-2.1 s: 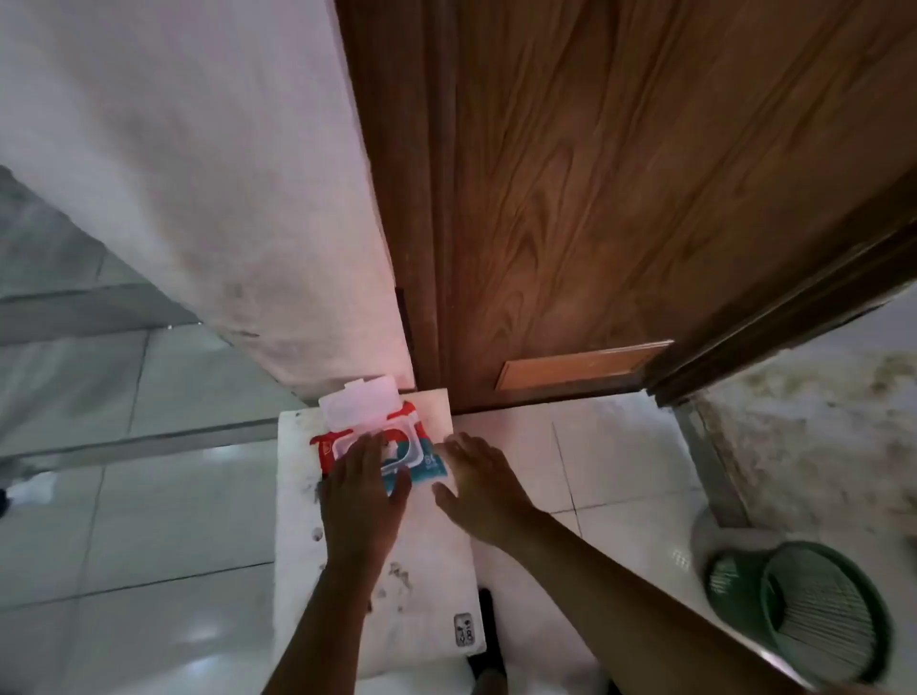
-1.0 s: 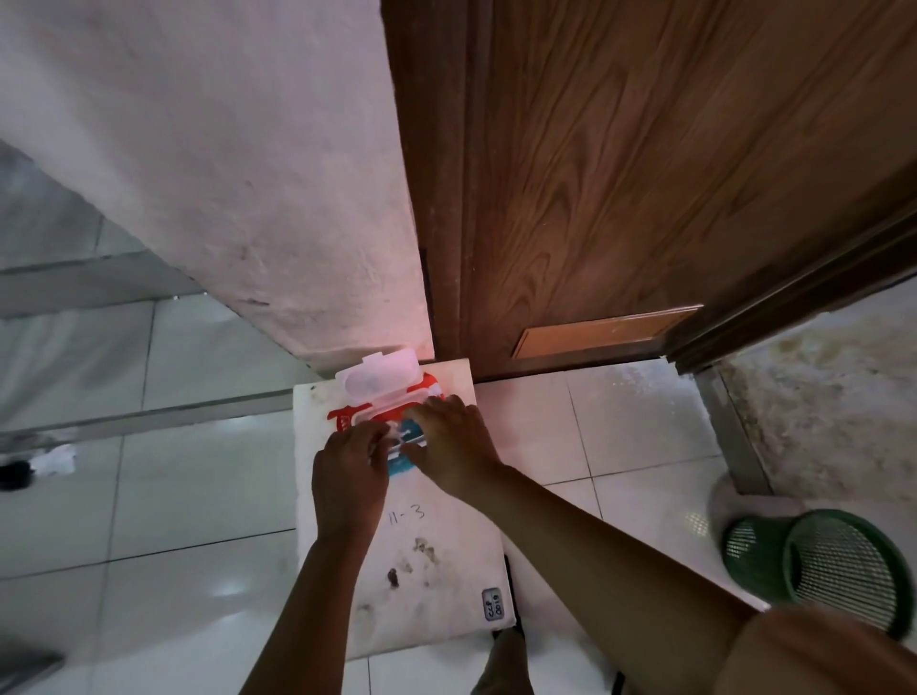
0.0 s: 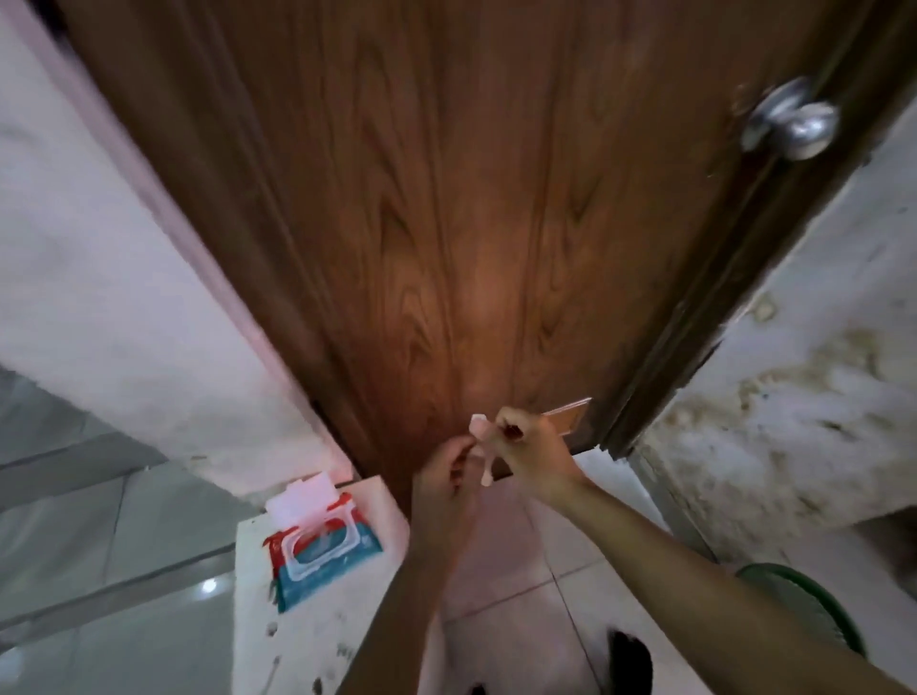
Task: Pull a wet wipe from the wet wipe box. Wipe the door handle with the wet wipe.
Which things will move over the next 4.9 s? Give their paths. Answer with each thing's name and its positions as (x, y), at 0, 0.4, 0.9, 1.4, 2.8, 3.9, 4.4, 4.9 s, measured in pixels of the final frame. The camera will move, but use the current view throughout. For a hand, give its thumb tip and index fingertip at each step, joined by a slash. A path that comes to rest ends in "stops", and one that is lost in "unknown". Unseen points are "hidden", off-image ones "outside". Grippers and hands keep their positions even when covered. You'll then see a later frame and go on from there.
white wet wipe: (483, 441) (706, 347) (850, 288) (844, 256) (778, 241) (764, 128) (775, 101) (775, 101)
left hand: (477, 445)/(485, 440) (686, 337)/(689, 350) (821, 274)/(818, 253) (794, 230)/(829, 209) (770, 230)/(790, 196) (767, 121)/(772, 107) (769, 122)/(776, 94) (763, 125)/(774, 101)
right hand: (468, 419)/(492, 454) (726, 322)/(748, 361) (882, 253)/(890, 244) (875, 245)/(895, 206) (787, 223)/(781, 200) (851, 138)/(848, 135) (857, 108)/(807, 114) (870, 102)/(807, 116)

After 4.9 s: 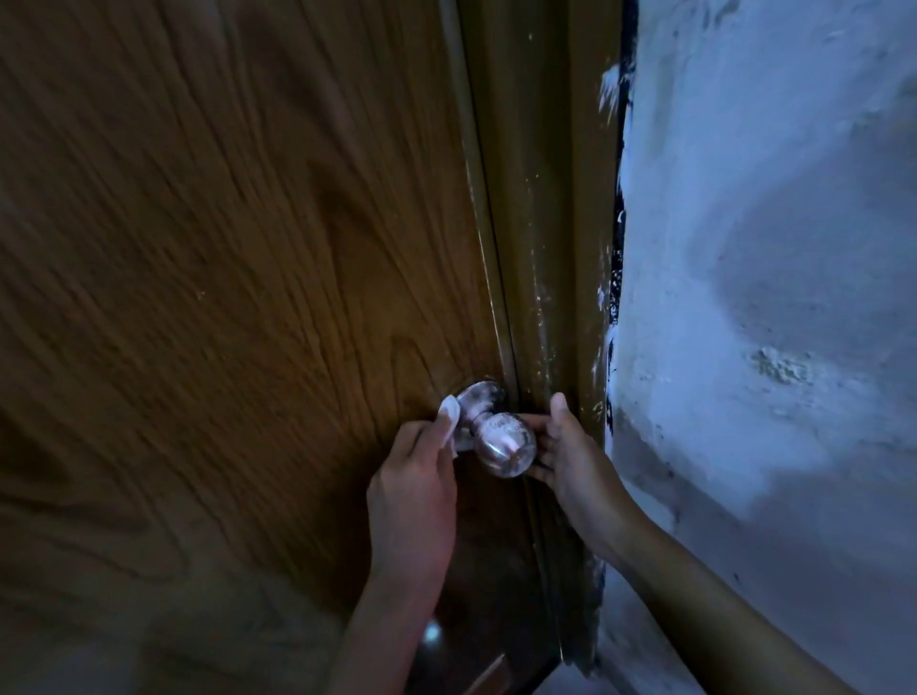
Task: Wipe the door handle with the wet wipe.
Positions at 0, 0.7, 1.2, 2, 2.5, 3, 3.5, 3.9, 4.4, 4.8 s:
white wet wipe: (451, 418) (464, 401) (477, 391) (479, 393) (480, 395) (481, 401) (499, 393) (456, 431) (466, 421) (487, 404)
left hand: (449, 452)/(451, 418) (450, 425)/(460, 367) (462, 415)/(474, 363) (504, 375)/(508, 363) (448, 439)/(461, 410) (448, 442)/(473, 405) (486, 417)/(504, 382) (428, 454)/(451, 415) (442, 443)/(457, 409) (470, 424)/(483, 401)
right hand: (552, 397)/(500, 416) (559, 396)/(500, 420) (570, 394)/(502, 418) (574, 389)/(501, 407) (583, 390)/(501, 406) stops

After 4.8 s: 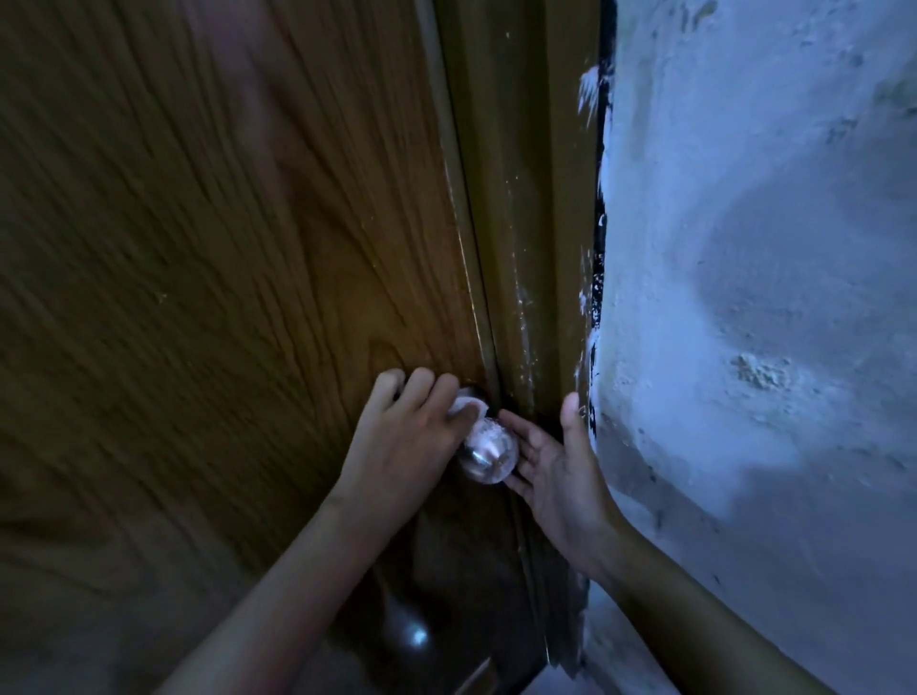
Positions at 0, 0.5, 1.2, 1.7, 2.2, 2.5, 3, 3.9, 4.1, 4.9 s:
white wet wipe: (468, 410) (438, 437) (476, 405) (453, 413) (429, 421) (484, 389) (418, 454) (434, 472) (428, 455) (443, 471)
left hand: (451, 430)/(465, 407) (415, 458)/(437, 428) (452, 443)/(467, 413) (485, 413)/(509, 379) (402, 439)/(425, 403) (475, 402)/(477, 379) (410, 486)/(414, 464) (387, 469)/(389, 450) (390, 442)/(395, 414) (433, 393)/(423, 327)
right hand: (570, 397)/(488, 407) (573, 398)/(490, 408) (568, 400)/(488, 410) (564, 401)/(488, 407) (564, 408)/(488, 414) (560, 408)/(485, 411) (561, 414)/(488, 413) (426, 474)/(419, 462) (422, 447)/(415, 439) (433, 462)/(437, 458)

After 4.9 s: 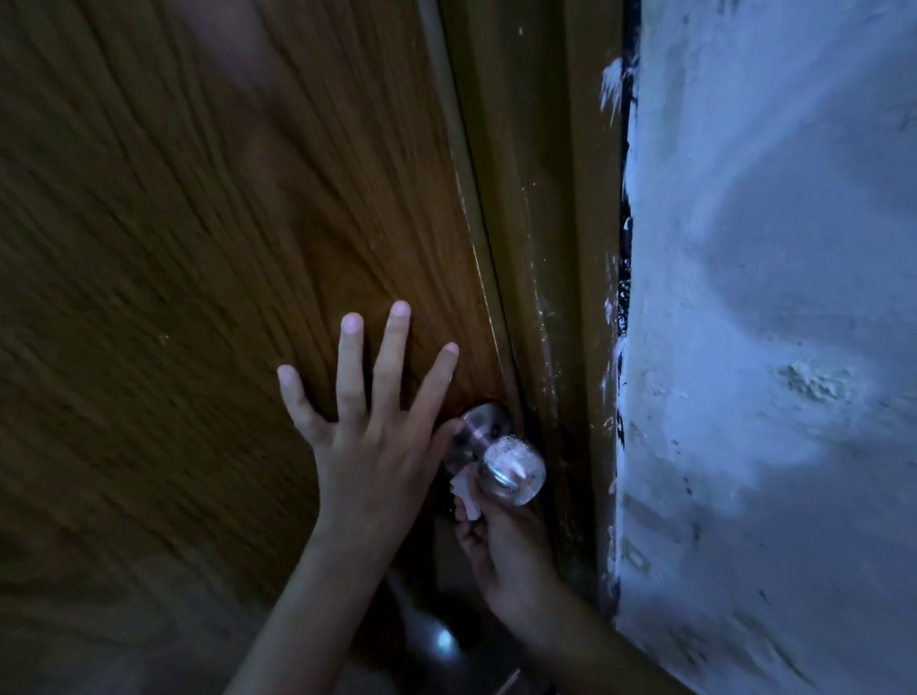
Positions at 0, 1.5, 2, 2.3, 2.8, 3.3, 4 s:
white wet wipe: (466, 489) (473, 449) (485, 443) (475, 446) (507, 429) (483, 497) (463, 502)
left hand: (452, 411)/(439, 345) (444, 429)/(443, 366) (443, 430)/(439, 365) (442, 428)/(439, 363) (440, 425)/(436, 364) (442, 429)/(436, 366) (415, 451)/(413, 377)
right hand: (455, 480)/(458, 476) (467, 443)/(452, 455) (490, 399)/(475, 442) (478, 425)/(464, 445) (550, 414)/(492, 448) (522, 474)/(481, 490) (459, 500)/(455, 494)

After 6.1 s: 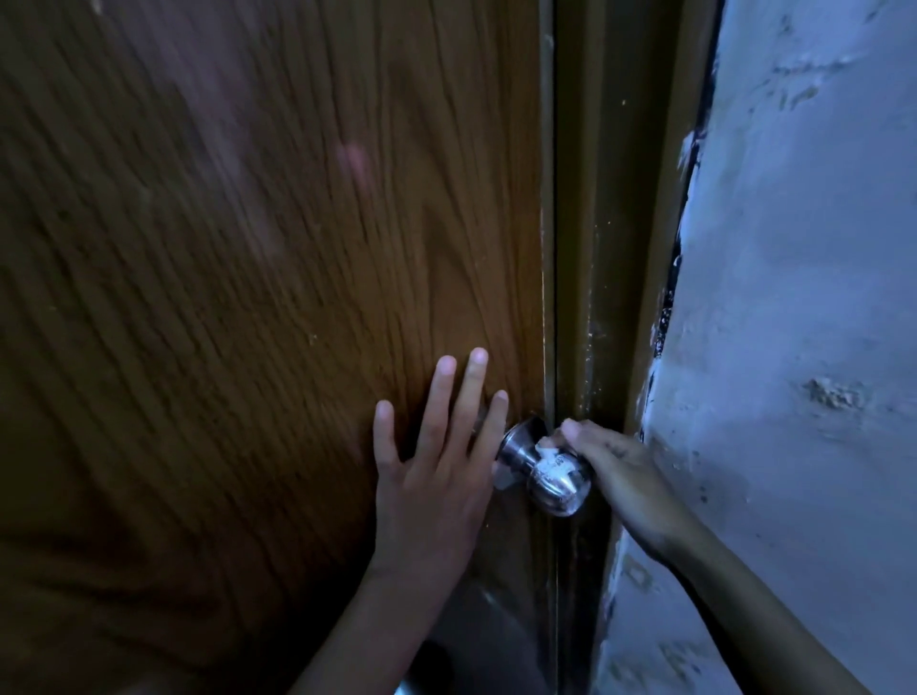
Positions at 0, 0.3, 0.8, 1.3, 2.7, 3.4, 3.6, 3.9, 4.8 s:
white wet wipe: (547, 446) (552, 444) (543, 449) (548, 445) (547, 467) (550, 478) (576, 457) (567, 476) (591, 454)
left hand: (487, 454)/(492, 391) (486, 456)/(492, 392) (487, 458)/(490, 388) (488, 456)/(489, 391) (487, 459)/(491, 391) (485, 458)/(487, 386) (484, 457)/(489, 387) (484, 457)/(489, 389) (511, 419)/(501, 360)
right hand: (554, 421)/(531, 449) (546, 435)/(542, 448) (544, 446)/(536, 452) (549, 442)/(542, 448) (544, 501)/(543, 491) (546, 508)/(543, 499) (572, 466)/(571, 471) (558, 497)/(557, 490) (595, 429)/(593, 422)

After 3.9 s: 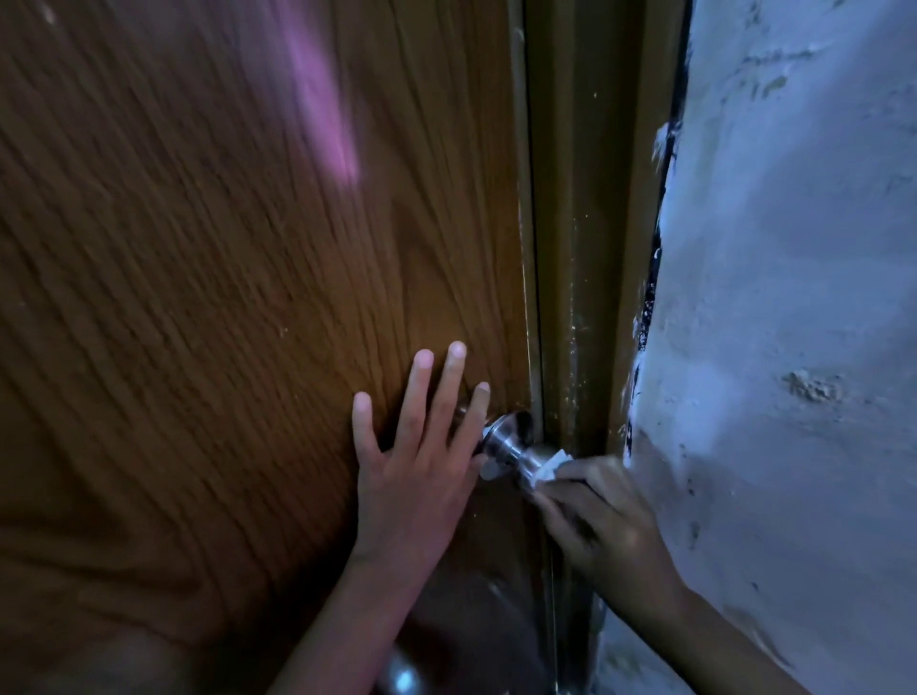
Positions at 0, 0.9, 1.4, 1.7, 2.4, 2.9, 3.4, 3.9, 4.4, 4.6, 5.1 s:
white wet wipe: (550, 467) (574, 446) (548, 441) (519, 469) (536, 448) (538, 454) (558, 489) (522, 464) (560, 496) (573, 471) (568, 450)
left hand: (470, 449)/(473, 381) (494, 411)/(485, 353) (492, 411)/(487, 353) (488, 413)/(486, 355) (503, 418)/(487, 350) stops
right hand: (540, 488)/(540, 481) (581, 421)/(576, 414) (554, 440)/(535, 417) (533, 491)/(509, 479) (545, 454)/(528, 444) (544, 459)/(528, 451) (570, 496)/(552, 480) (530, 466)/(513, 452) (550, 490)/(530, 485) (569, 465)/(553, 446) (580, 452)/(558, 438)

